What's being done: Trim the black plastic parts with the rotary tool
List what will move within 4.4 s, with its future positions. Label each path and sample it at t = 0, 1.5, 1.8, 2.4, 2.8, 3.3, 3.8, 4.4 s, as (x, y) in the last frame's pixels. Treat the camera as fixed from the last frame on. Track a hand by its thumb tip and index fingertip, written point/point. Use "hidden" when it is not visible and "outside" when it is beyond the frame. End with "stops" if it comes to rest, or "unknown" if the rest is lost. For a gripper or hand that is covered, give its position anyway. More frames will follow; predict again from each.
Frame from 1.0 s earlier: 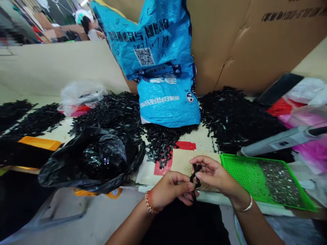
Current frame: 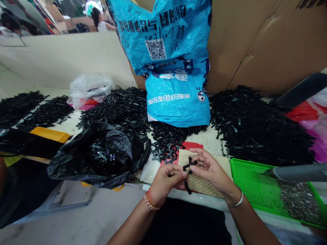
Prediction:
black plastic linkage part: (187, 174) (223, 171) (229, 175) (231, 175) (232, 175) (231, 176) (228, 176) (228, 176)
grey corded rotary tool: (301, 173) (294, 157) outside outside outside outside outside (315, 170)
left hand: (188, 174)/(185, 173) (228, 168)/(221, 168) (236, 173)/(228, 172) (239, 174)/(230, 173) (242, 175)/(231, 173) (241, 174)/(228, 173) (238, 174)/(227, 173) (238, 174)/(227, 173)
right hand: (192, 167)/(190, 154) (264, 163)/(291, 148) (289, 172)/(292, 158) (301, 181)/(302, 178) (296, 179)/(295, 176) (294, 178)/(294, 176) (291, 164)/(284, 158) (272, 158)/(268, 154)

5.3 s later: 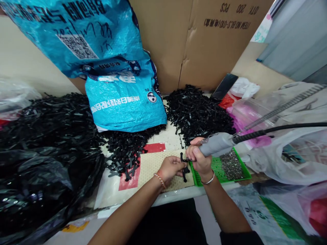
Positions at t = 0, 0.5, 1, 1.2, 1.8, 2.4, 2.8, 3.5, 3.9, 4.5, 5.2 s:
grey corded rotary tool: (212, 146) (213, 145) (250, 162) (246, 158) (243, 158) (247, 160) (227, 156) (224, 157) (217, 159) (231, 159) (248, 160)
right hand: (193, 147)/(193, 144) (196, 148)/(194, 141) (229, 156)/(230, 152) (228, 155)/(228, 151) (224, 155)/(225, 153) (229, 156)/(223, 149) (208, 155)/(205, 151) (204, 155)/(202, 152) (196, 160)/(196, 156) unknown

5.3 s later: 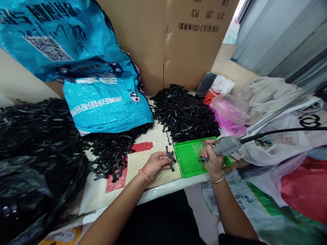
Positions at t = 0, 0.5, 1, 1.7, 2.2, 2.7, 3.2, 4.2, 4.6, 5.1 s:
grey corded rotary tool: (223, 146) (222, 147) (221, 147) (221, 148) (209, 140) (196, 138) (194, 139) (195, 141) (195, 143) (196, 140)
right hand: (207, 145)/(208, 143) (206, 146)/(207, 143) (205, 146)/(206, 143) (205, 147)/(206, 145) (193, 140)/(191, 135) (180, 139)/(180, 135) (178, 141)/(179, 137) stops

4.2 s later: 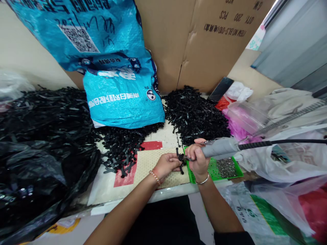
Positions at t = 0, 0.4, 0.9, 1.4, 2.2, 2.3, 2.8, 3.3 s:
grey corded rotary tool: (215, 148) (214, 150) (215, 148) (211, 146) (212, 144) stops

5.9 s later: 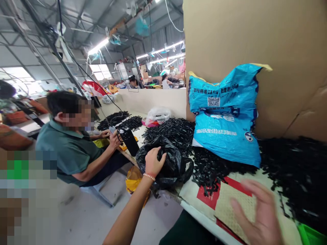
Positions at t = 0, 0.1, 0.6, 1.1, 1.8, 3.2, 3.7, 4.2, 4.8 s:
black plastic bag: (165, 163) (164, 163) (166, 153) (164, 157) (161, 163) hidden hidden (161, 160) (161, 160)
left hand: (164, 154)/(162, 148) (161, 151)/(159, 145) (157, 140)/(158, 137) (162, 153)/(164, 145) (157, 145)/(158, 136) unknown

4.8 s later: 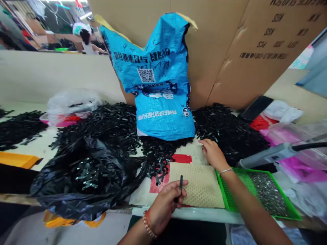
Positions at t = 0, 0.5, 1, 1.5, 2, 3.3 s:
short black plastic strip: (180, 186) (184, 185) (183, 174) (180, 175) (185, 179) (186, 201)
long black plastic strip: hidden hidden (189, 175) (185, 174) (189, 183) (188, 210)
left hand: (184, 189)/(187, 182) (188, 189)/(189, 184) (188, 181)/(187, 178) (183, 182)/(183, 177) (187, 185)/(189, 191) (186, 198)/(186, 211)
right hand: (204, 148)/(199, 143) (205, 145)/(200, 143) (200, 175)/(199, 172) (195, 177)/(196, 175) (199, 182)/(199, 181) (177, 148)/(178, 148)

